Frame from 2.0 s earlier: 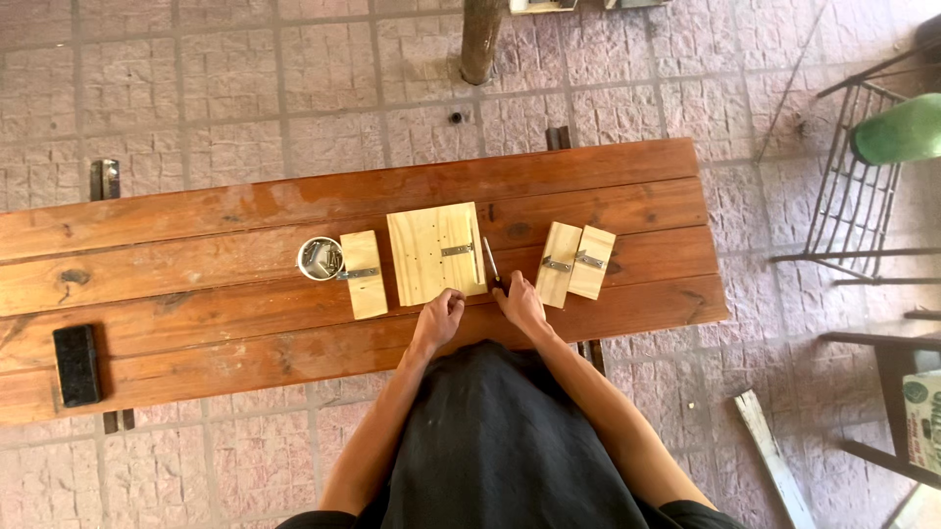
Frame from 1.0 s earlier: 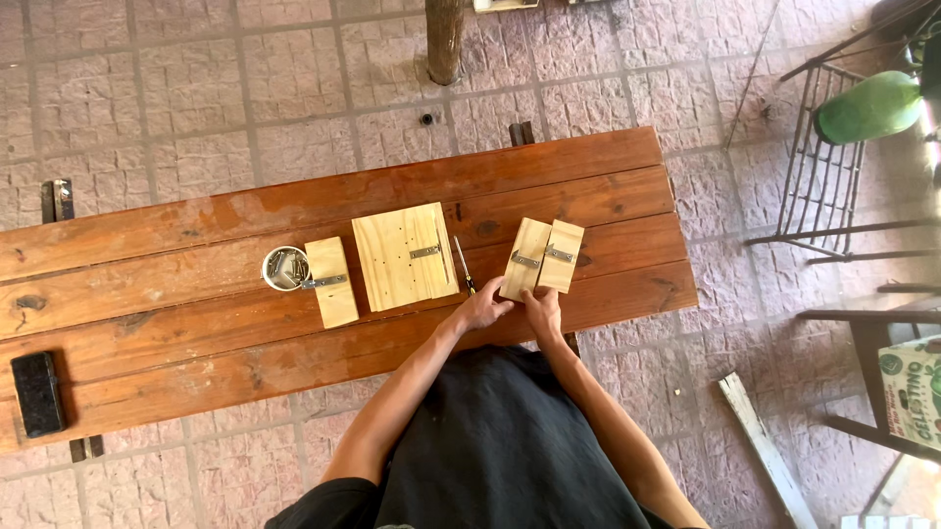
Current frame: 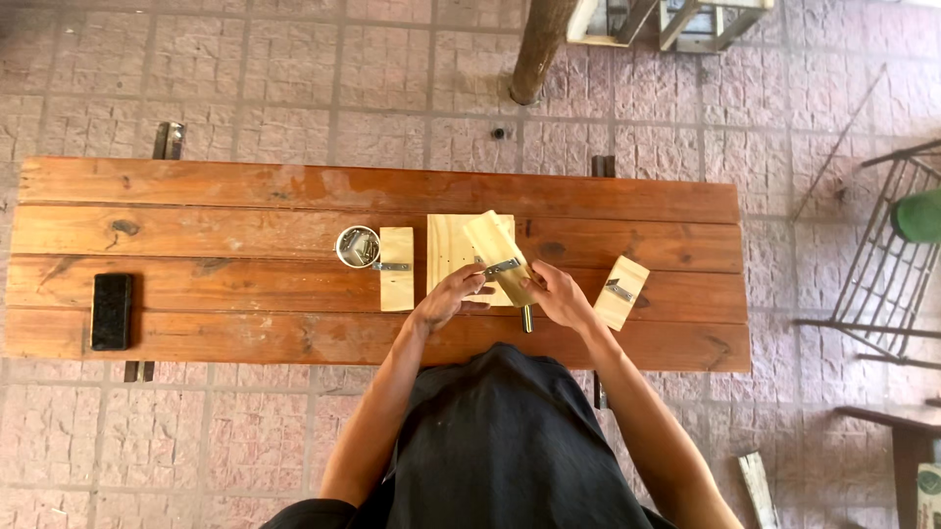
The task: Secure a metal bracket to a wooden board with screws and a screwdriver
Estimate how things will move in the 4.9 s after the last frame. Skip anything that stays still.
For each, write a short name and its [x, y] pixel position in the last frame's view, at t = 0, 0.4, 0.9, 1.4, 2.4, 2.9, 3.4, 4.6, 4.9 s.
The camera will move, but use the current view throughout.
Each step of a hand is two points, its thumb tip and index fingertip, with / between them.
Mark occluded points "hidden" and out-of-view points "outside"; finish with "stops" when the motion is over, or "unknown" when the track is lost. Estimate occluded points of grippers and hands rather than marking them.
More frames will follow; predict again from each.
small wooden block with metal bracket: [500, 259] [447, 236] [455, 200] [454, 214] [456, 214] stops
left hand: [485, 277]/[486, 266] [461, 255]/[463, 245] [436, 229]/[437, 226] [456, 260]/[463, 243] [460, 267]/[470, 242] stops
right hand: [524, 284]/[532, 285] [461, 258]/[454, 232] [473, 209]/[466, 196] [469, 219]/[464, 213] [470, 220]/[470, 218] [473, 227]/[472, 218] [469, 226]/[468, 218] [477, 223]/[476, 221] [476, 222]/[477, 220]

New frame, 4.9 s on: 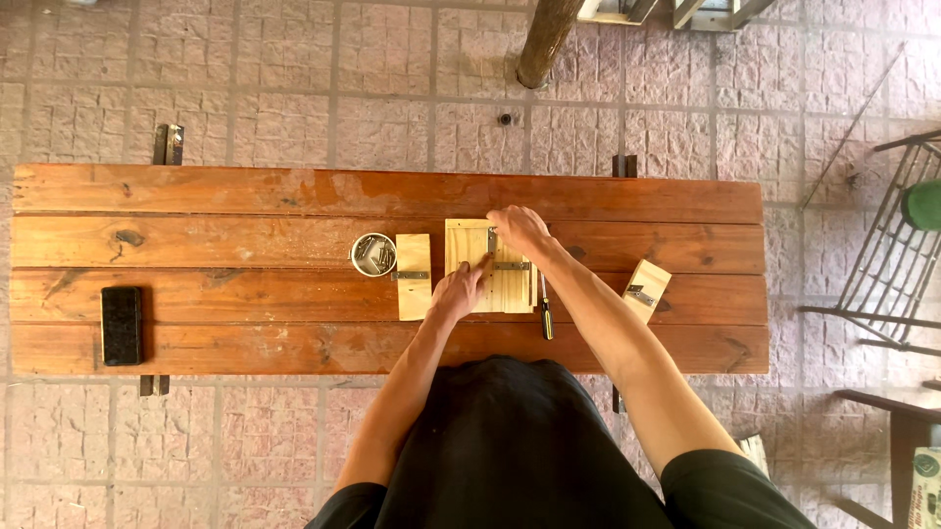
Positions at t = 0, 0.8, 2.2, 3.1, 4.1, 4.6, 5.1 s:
small metal screw: hidden hidden hidden hidden hidden [484, 285] [485, 257]
left hand: [486, 280]/[492, 255] [487, 282]/[491, 256] [490, 287]/[491, 258] [364, 269]/[374, 260] [380, 247]/[380, 247] [484, 288]/[484, 286] [489, 264]/[490, 258]
right hand: [497, 232]/[497, 229] [497, 231]/[495, 228] [490, 241]/[487, 228] [406, 301]/[406, 296] [461, 322]/[460, 324] [530, 324]/[545, 330] [559, 315]/[565, 311]

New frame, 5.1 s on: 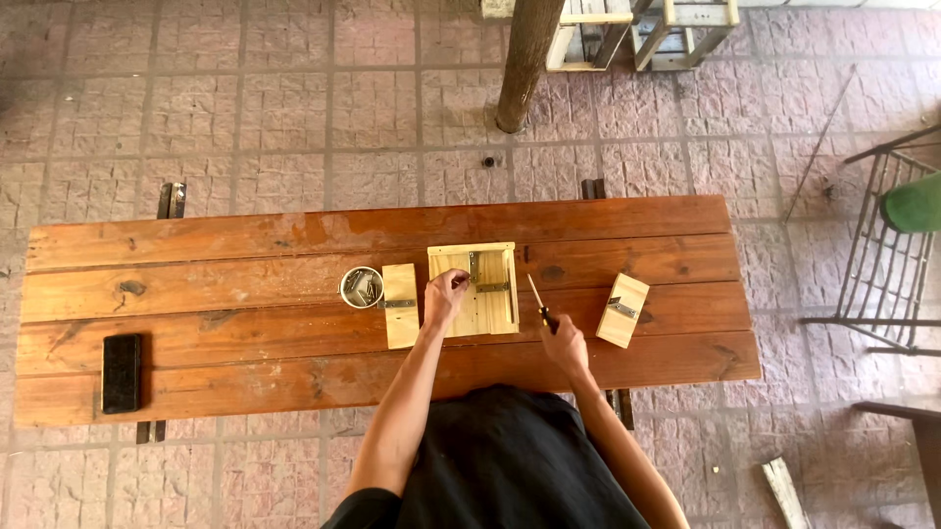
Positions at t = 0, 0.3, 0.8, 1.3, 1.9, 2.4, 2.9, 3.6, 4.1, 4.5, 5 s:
black and yellow screwdriver: [543, 307] [554, 289] [528, 268] [518, 268] [512, 269] [502, 270] [492, 265] [486, 264] [480, 259] [477, 249] [480, 248]
left hand: [472, 285]/[473, 279] [473, 280]/[476, 276] [474, 277]/[480, 272] [470, 282]/[475, 278] [468, 284]/[474, 276] [473, 281]/[476, 277] [478, 280]/[477, 277] [479, 282]/[477, 282] [469, 243]/[471, 242] [492, 251]/[484, 243] [499, 252]/[492, 244]
right hand: [544, 330]/[551, 326] [557, 305]/[562, 300] [528, 278]/[532, 265] [520, 280]/[520, 265] [518, 281]/[517, 267] [505, 279]/[505, 267] [494, 276]/[493, 267] [479, 277]/[475, 264] [471, 269]/[480, 264] [476, 258]/[484, 267] [478, 260]/[484, 268]

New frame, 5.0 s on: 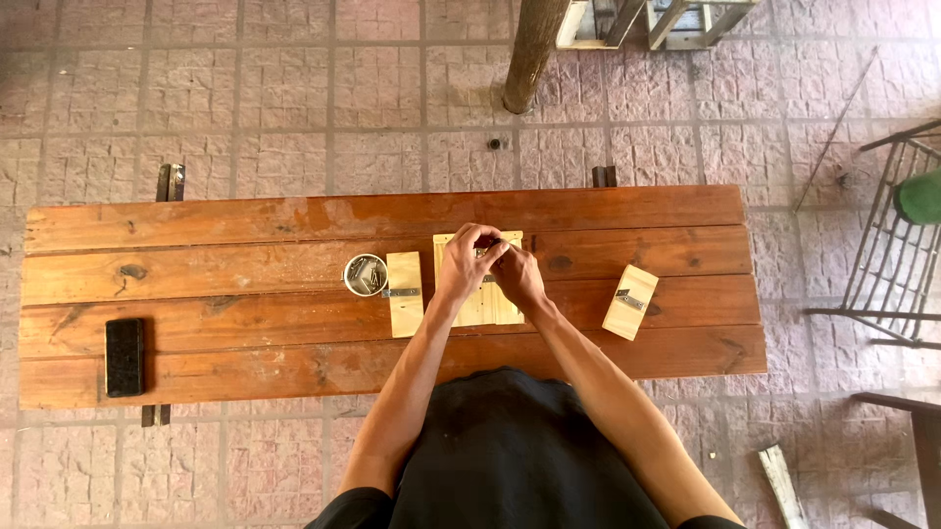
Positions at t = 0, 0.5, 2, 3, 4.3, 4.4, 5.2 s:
left hand: [506, 246]/[499, 238] [500, 248]/[495, 239] [495, 242]/[498, 242] stops

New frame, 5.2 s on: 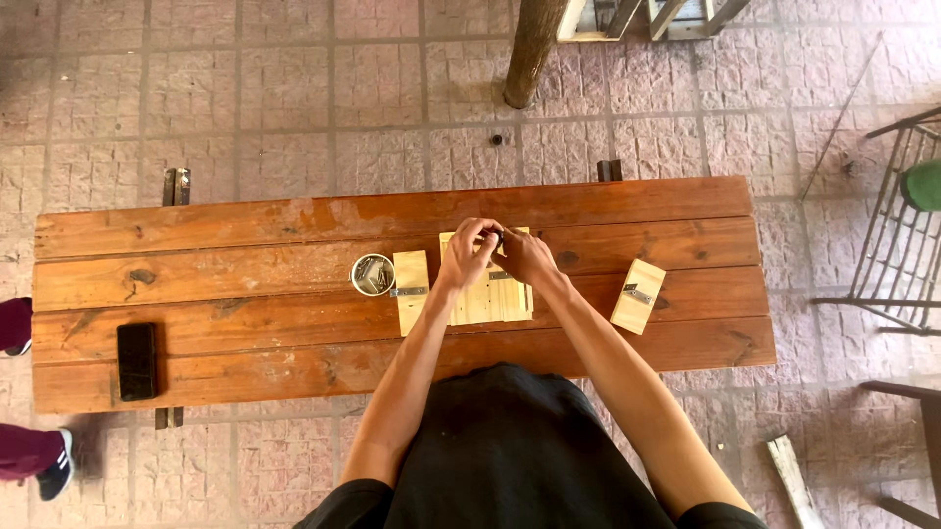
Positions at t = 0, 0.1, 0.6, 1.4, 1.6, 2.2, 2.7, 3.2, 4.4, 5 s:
left hand: [496, 238]/[500, 232] [490, 238]/[503, 241] [505, 238]/[499, 234] [500, 230]/[490, 223] [490, 228]/[497, 219] [506, 240]/[498, 238] [493, 235]/[499, 225] [499, 235]/[499, 233] [504, 235]/[499, 227] [470, 267]/[471, 267]
right hand: [485, 255]/[498, 250] [485, 257]/[496, 257] [494, 247]/[503, 261] [493, 235]/[500, 252] [480, 245]/[495, 243] [488, 248]/[496, 260] [469, 255]/[487, 258] [485, 254]/[498, 257] [487, 245]/[496, 250] [506, 255]/[508, 261]

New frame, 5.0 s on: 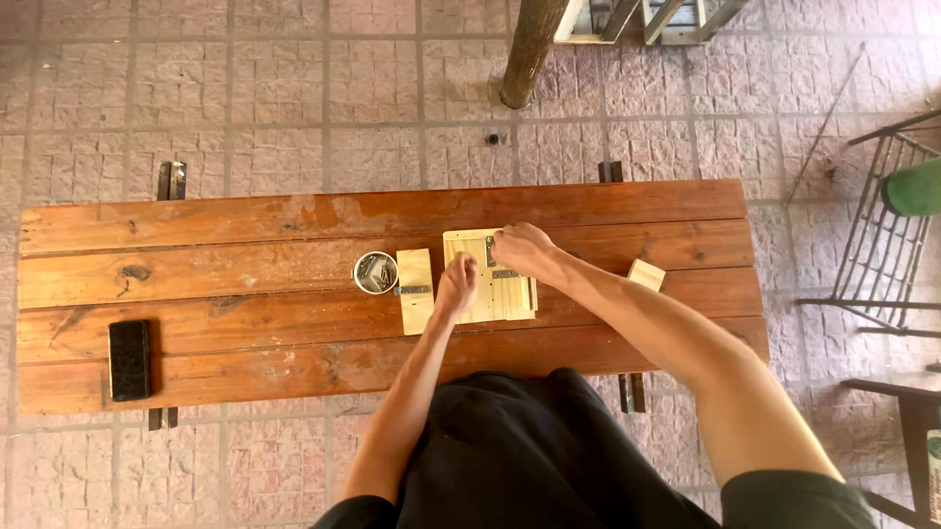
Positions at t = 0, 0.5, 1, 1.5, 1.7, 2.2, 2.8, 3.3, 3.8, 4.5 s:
left hand: [476, 264]/[476, 264] [483, 297]/[487, 255] [487, 300]/[488, 263] [485, 301]/[482, 275] [485, 301]/[484, 270] [488, 304]/[493, 262] stops
right hand: [511, 252]/[513, 259] [505, 261]/[520, 273] [505, 258]/[510, 268] [511, 261]/[513, 264] [498, 258]/[504, 267] [509, 272]/[515, 269] [512, 264]/[519, 271] [510, 263]/[512, 271] [519, 267]/[524, 262] [512, 260]/[519, 272]

